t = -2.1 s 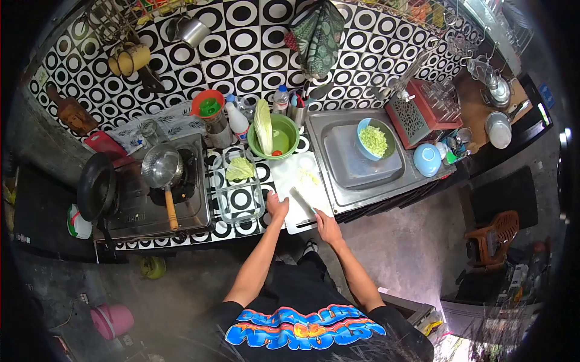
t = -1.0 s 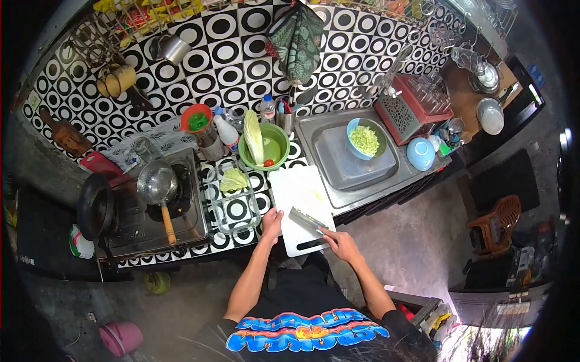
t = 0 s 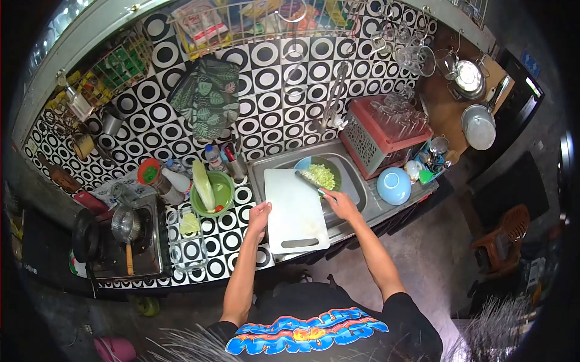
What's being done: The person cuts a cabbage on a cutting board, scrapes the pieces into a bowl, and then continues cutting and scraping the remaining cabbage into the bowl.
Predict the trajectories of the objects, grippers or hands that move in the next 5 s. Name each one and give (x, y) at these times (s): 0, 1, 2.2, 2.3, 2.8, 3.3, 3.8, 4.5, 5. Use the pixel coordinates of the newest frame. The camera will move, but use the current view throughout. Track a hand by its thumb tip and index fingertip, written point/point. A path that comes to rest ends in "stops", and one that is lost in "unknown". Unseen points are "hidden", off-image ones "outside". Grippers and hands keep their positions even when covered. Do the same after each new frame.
white cutting board: (295, 210) (301, 207) (305, 211) (307, 211) (307, 209) (294, 216) (263, 235) (268, 243) (270, 243)
knife with blue handle: (314, 186) (319, 188) (330, 183) (328, 186) (325, 187) (316, 198) (285, 222) (292, 221) (299, 218)
left hand: (270, 204)/(274, 203) (274, 203)/(276, 202) (282, 206)/(280, 205) (281, 206)/(279, 204) (279, 205)/(280, 203) (268, 218)/(269, 216) (243, 241)/(244, 238) (256, 241)/(248, 236) (295, 210)/(289, 205)
right hand: (326, 195)/(322, 189) (330, 200)/(325, 192) (337, 193)/(333, 181) (337, 194)/(332, 182) (331, 201)/(327, 189) (322, 213)/(320, 201) (295, 236)/(290, 226) (300, 237)/(295, 227) (306, 228)/(301, 218)

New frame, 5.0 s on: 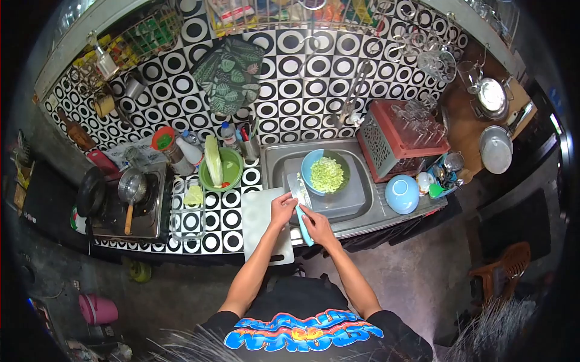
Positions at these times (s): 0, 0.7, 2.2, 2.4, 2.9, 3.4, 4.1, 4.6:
white cutting board: (266, 226) (266, 226) (266, 226) (258, 226) (240, 227) stops
knife with blue handle: (300, 206) (307, 197) (278, 213) (271, 214) (252, 218) (245, 221) stops
bunch of cabbage leaves: (194, 195) (194, 195) (194, 195) (194, 195) (194, 195) (194, 195) (183, 201) (181, 222)
left hand: (298, 198)/(293, 192) (310, 187)/(306, 180) (267, 240)/(261, 225) (262, 243)/(254, 227) (228, 236)/(225, 224) (179, 210)/(180, 208) (170, 216)/(170, 210) (170, 220)/(170, 213)
right hand: (305, 217)/(302, 206) (320, 186)/(317, 174) (283, 231)/(284, 222) (276, 233)/(276, 223) (249, 238)/(251, 227) (200, 217)/(204, 208) (186, 200)/(186, 193) (187, 222)/(188, 218)

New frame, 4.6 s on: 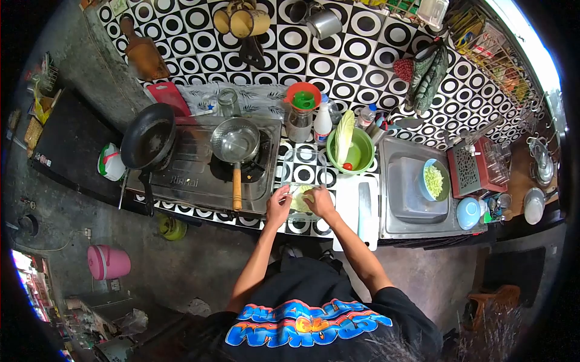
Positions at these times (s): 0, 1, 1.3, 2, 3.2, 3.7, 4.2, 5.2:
bunch of cabbage leaves: (301, 199) (304, 198) (307, 197) (310, 194) (308, 199) (309, 197) (309, 193) (313, 188)
left hand: (290, 195)/(288, 186) (298, 193)/(292, 183) (310, 191)/(300, 183) (306, 191)/(297, 175) (302, 194)/(293, 175) (300, 191)/(295, 175) (298, 188)/(292, 172) (313, 190)/(298, 173)
right hand: (305, 199)/(306, 194) (311, 197)/(312, 195) (313, 198)/(316, 196) (318, 196)/(321, 194) (320, 193)/(322, 185) (316, 199)/(321, 182) (325, 196)/(330, 185) (323, 192)/(324, 191)

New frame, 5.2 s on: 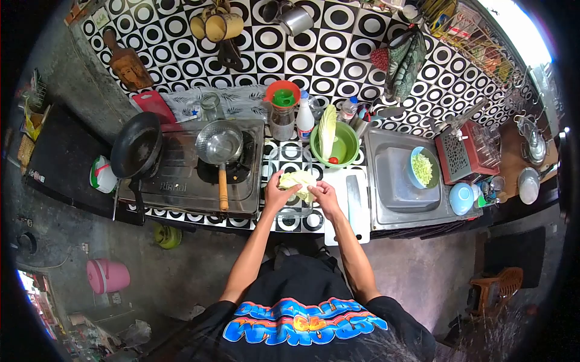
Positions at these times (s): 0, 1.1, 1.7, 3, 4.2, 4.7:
bunch of cabbage leaves: (299, 184) (304, 197) (310, 193) (299, 191) stops
left hand: (299, 185)/(283, 170) (310, 192)/(307, 183) (305, 191)/(302, 183) (295, 184)/(294, 181) (289, 190)/(282, 176) (291, 200)/(288, 187)
right hand: (309, 187)/(310, 186) (312, 191)/(311, 188) (310, 190)/(313, 180) (313, 188)/(316, 172) (307, 194)/(312, 176) (304, 202)/(305, 189)

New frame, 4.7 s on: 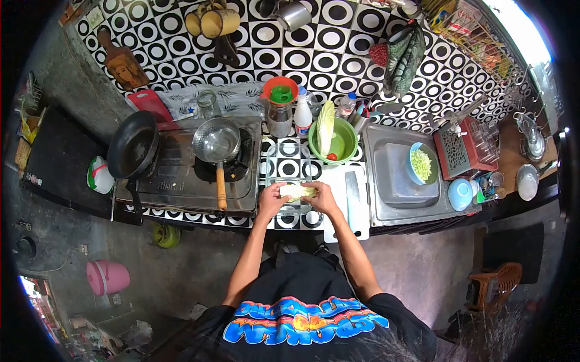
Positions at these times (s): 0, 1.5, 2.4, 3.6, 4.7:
knife with blue handle: (353, 198) (379, 200) (354, 191) (352, 194) (353, 199)
bunch of cabbage leaves: (297, 192) (341, 187) stops
left hand: (290, 197)/(287, 184) (351, 210)/(349, 196) (342, 199)/(342, 182) stops
right hand: (302, 199)/(303, 186) (378, 211)/(379, 199) (357, 207)/(357, 189) (358, 216)/(357, 197) (358, 222)/(360, 203)

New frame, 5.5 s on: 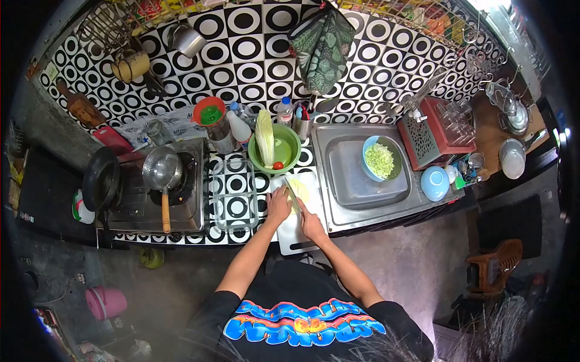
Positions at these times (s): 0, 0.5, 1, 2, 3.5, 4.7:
knife with blue handle: (295, 199) (307, 206) (301, 204) (293, 199) (333, 208) (310, 213)
bunch of cabbage leaves: (297, 193) (307, 185) (307, 185) (307, 185) (300, 197) (286, 197)
cut piece of cabbage leaves: hidden (291, 203) (273, 191) (242, 185) stops
left hand: (291, 204)/(287, 190) (293, 199)/(283, 181) (269, 185)/(268, 181) (248, 197)/(246, 189) (310, 206)/(302, 197) (305, 211)/(303, 196)
right hand: (302, 215)/(300, 197) (314, 223)/(315, 206) (304, 220)/(306, 207) (277, 207)/(283, 194) (341, 224)/(340, 217) (314, 230)/(316, 209)

